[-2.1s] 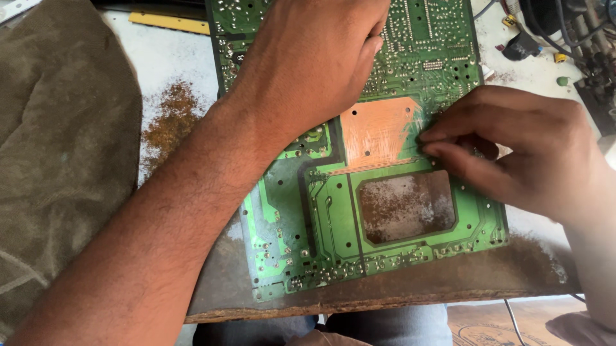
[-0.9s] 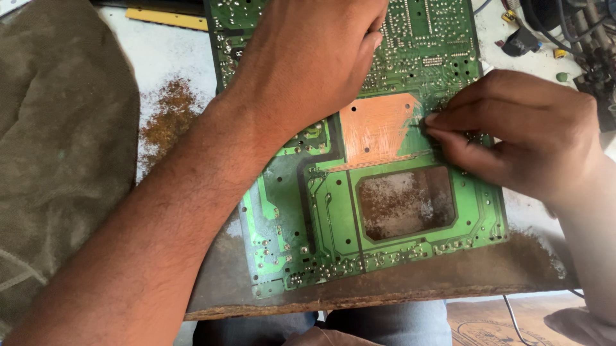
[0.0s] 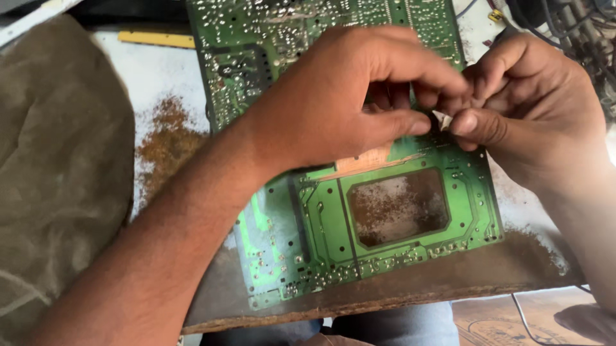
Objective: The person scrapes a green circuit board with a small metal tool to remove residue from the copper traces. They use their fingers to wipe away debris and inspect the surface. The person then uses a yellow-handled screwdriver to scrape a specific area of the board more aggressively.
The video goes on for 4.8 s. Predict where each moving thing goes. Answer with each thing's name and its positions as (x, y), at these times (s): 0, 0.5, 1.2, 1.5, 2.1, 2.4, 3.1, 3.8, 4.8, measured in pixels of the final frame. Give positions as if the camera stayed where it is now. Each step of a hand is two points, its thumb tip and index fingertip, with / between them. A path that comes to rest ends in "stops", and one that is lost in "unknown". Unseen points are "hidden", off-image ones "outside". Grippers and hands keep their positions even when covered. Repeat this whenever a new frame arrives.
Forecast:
green circuit board: (327, 94) (327, 94) (345, 91) (360, 91) (368, 82) (363, 85) (352, 89) (355, 83) (361, 75)
small metal scraping blade: (443, 120) (462, 141) (449, 126) (442, 120) hidden hidden hidden hidden hidden
left hand: (430, 128)/(466, 97) (456, 151)/(458, 130) (424, 127)/(429, 113) (427, 124)/(436, 114) (426, 117)/(421, 109) (419, 110)/(415, 105) (395, 148)/(391, 146) (398, 146)/(396, 140) (403, 141)/(401, 135)
right hand: (468, 120)/(484, 92) (465, 132)/(482, 111) (453, 89)/(456, 81) (449, 114)/(453, 99) (449, 124)/(446, 110) (444, 119)/(441, 110) (443, 94)/(439, 88) stops

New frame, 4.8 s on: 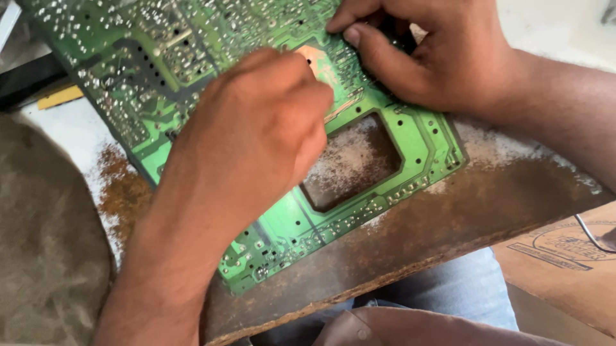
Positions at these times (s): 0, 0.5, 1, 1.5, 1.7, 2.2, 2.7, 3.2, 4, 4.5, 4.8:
small metal scraping blade: hidden hidden hidden hidden hidden hidden hidden hidden hidden (214, 13) (310, 68)
left hand: (317, 115)/(307, 112) (317, 112)/(312, 104) (315, 107)/(311, 101) (311, 109)/(311, 102) (314, 123)/(309, 119) (311, 129)/(306, 119) (304, 118)/(301, 115) (307, 125)/(301, 116) (296, 84)/(295, 73) (199, 23)/outside (298, 84)/(297, 63)
right hand: (363, 29)/(351, 26) (362, 34)/(349, 31) (359, 30)/(346, 28) (359, 35)/(347, 34) (361, 35)/(350, 33) (362, 38)/(349, 34) (360, 35)/(348, 34) (358, 37)/(347, 35) (357, 21)/(350, 17) (371, 33)/(360, 8) (361, 61)/(347, 34)

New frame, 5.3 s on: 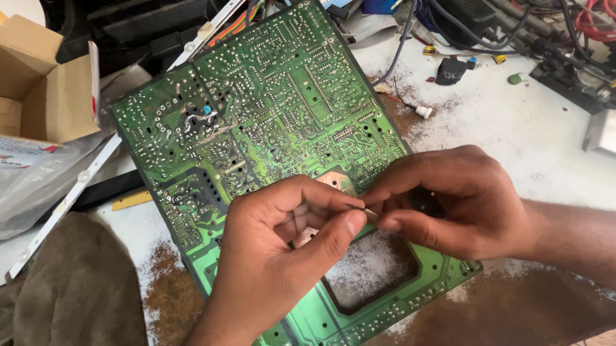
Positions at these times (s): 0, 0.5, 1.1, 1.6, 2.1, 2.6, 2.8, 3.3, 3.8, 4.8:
small metal scraping blade: (371, 213) (372, 208) (377, 202) (350, 200) (345, 197) (341, 195) (339, 197) (337, 192) (338, 199) (338, 192)
left hand: (356, 224)/(356, 208) (362, 222)/(361, 209) (356, 213)/(358, 194) (328, 205)/(297, 204) (374, 246)/(360, 237) outside (317, 183)/(316, 159) (295, 175)/(281, 128) stops
right hand: (394, 225)/(379, 203) (395, 218)/(383, 213) (389, 205)/(375, 199) (374, 194)/(360, 175) (370, 185)/(364, 174) (364, 194)/(349, 191) (366, 197)/(352, 194) (360, 190)/(344, 187) (360, 196)/(347, 192) (355, 192)/(349, 188)

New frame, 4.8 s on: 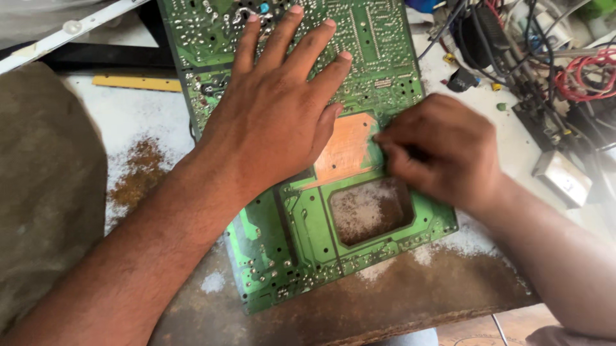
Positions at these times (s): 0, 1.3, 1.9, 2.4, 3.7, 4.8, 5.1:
small metal scraping blade: (372, 140) (373, 138) (374, 142) (372, 136) (374, 131) (382, 144) (390, 138)
right hand: (387, 144)/(387, 138) (391, 149)/(388, 137) (388, 151)/(385, 145) (388, 146)/(385, 139) (394, 142)/(390, 126) (401, 154)/(397, 144) (400, 161)/(394, 158)

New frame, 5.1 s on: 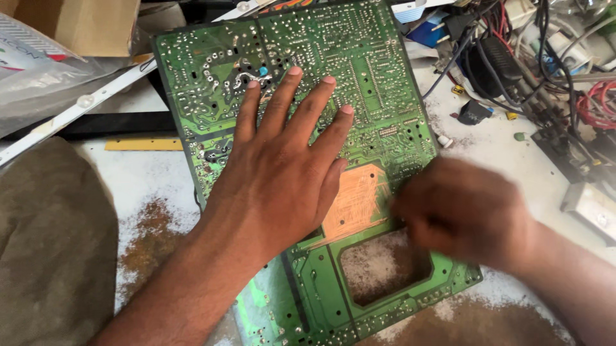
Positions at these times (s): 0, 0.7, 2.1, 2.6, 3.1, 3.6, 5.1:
small metal scraping blade: (397, 185) (415, 169) (392, 180) (399, 175) (398, 180) (397, 185) hidden
left hand: (339, 164)/(339, 114) (342, 174)/(348, 118) (383, 193)/(391, 178) (388, 199)/(393, 180) (387, 222)/(396, 204) (390, 191)/(387, 181) (417, 179)/(428, 156)
right hand: (410, 209)/(403, 208) (432, 173)/(428, 157) (429, 152)/(430, 143) (423, 152)/(423, 145) stops

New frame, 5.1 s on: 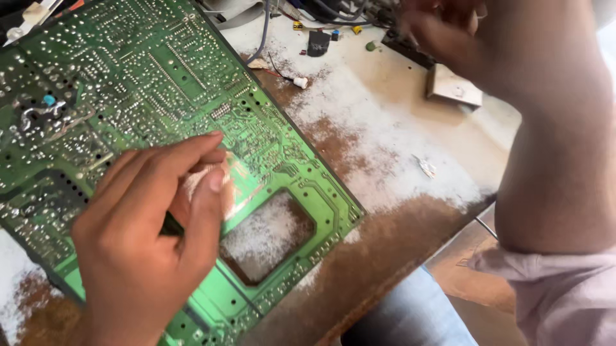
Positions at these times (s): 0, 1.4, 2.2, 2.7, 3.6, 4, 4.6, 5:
yellow and black handled screwdriver: hidden hidden hidden outside (203, 98) (206, 106) (204, 92) (202, 97)
left hand: (214, 170)/(209, 141) (209, 209)/(212, 170) (174, 211)/(178, 190) (169, 206)/(175, 184) (162, 196)/(166, 182) stops

